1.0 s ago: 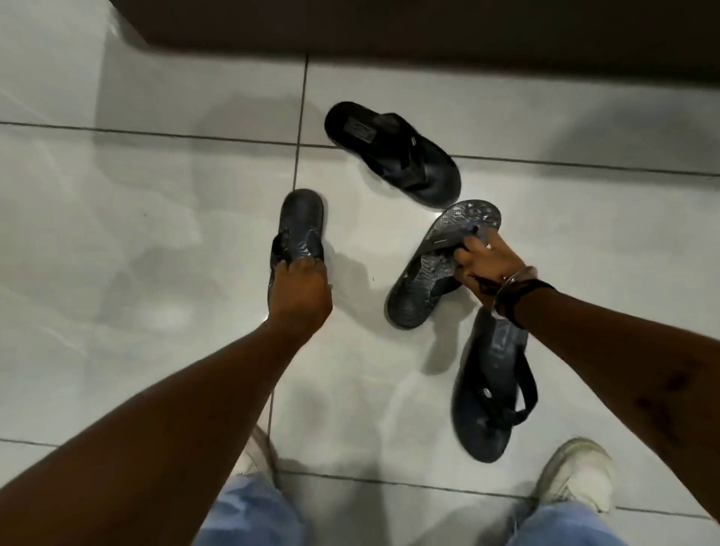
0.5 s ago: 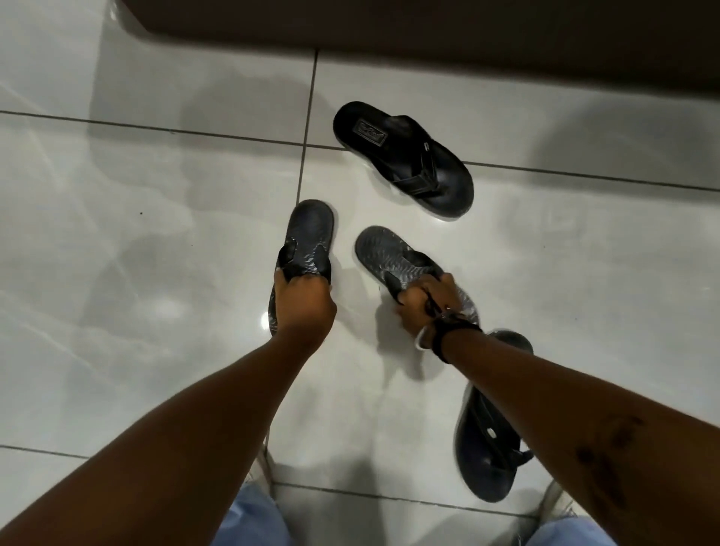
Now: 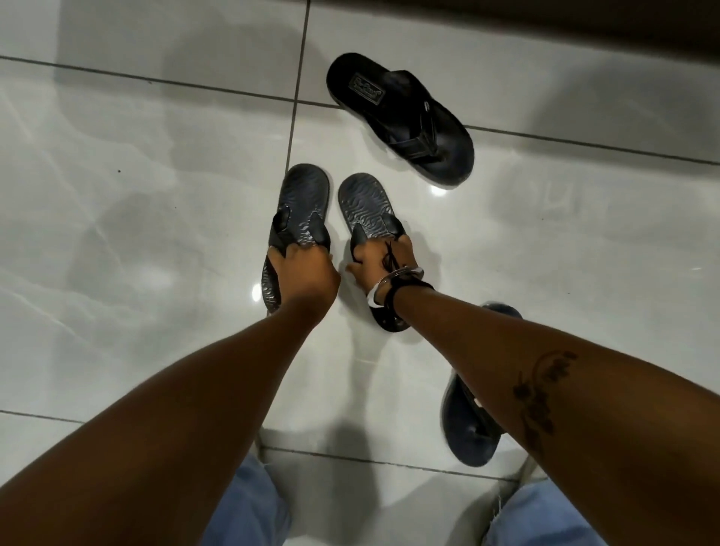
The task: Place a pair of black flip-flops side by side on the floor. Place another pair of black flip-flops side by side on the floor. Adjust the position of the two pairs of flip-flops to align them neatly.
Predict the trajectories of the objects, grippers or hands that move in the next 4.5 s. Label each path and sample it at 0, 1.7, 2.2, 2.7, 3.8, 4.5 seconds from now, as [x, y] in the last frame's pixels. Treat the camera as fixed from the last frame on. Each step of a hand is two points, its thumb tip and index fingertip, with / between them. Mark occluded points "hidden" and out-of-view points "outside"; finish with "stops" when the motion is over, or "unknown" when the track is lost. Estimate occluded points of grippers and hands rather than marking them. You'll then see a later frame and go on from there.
black patterned flip-flop: [297, 239] [302, 246] [302, 246] [302, 246] [302, 244] [259, 188]
black patterned flip-flop: [376, 250] [380, 244] [380, 244] [380, 244] [378, 245] [313, 203]
black flip-flop with heel logo: [477, 388] [494, 341] [476, 311] [498, 288] stops
black flip-flop with heel logo: [402, 119] [406, 115] [462, 131] [558, 286] [573, 286] [573, 286]
left hand: [324, 261]/[322, 272] [462, 327]/[458, 323] [450, 292]/[439, 298] [483, 260]/[468, 286] [361, 237]/[323, 240] [291, 188]/[278, 192]
right hand: [349, 264]/[359, 259] [447, 174]/[442, 126] [475, 175]/[474, 160] [538, 310]/[534, 308] [426, 267]/[429, 229] [404, 293]/[417, 245]

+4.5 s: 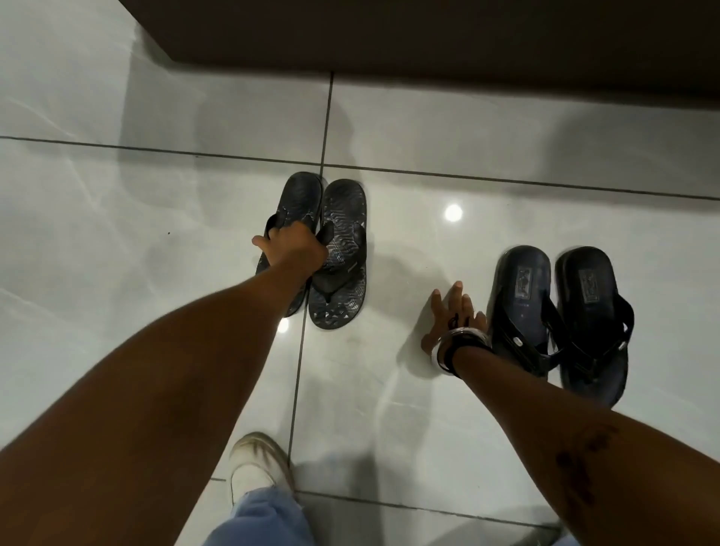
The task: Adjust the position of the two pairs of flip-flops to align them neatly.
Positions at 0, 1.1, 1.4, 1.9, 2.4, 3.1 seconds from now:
black flip-flop with heel logo: [522, 321] [522, 321] [512, 325] [510, 325] [586, 271] [578, 272]
black flip-flop with heel logo: [593, 325] [593, 325] [593, 325] [613, 330] [687, 282] [687, 286]
left hand: [321, 245]/[308, 248] [329, 227]/[301, 230] [443, 274]/[428, 235] [479, 313]/[464, 264] [501, 311]/[482, 257] [503, 311]/[484, 257]
right hand: [429, 337]/[438, 290] [418, 329]/[435, 286] [506, 295]/[527, 279] [564, 343]/[573, 338] [658, 279]/[679, 268] [646, 281]/[661, 278]

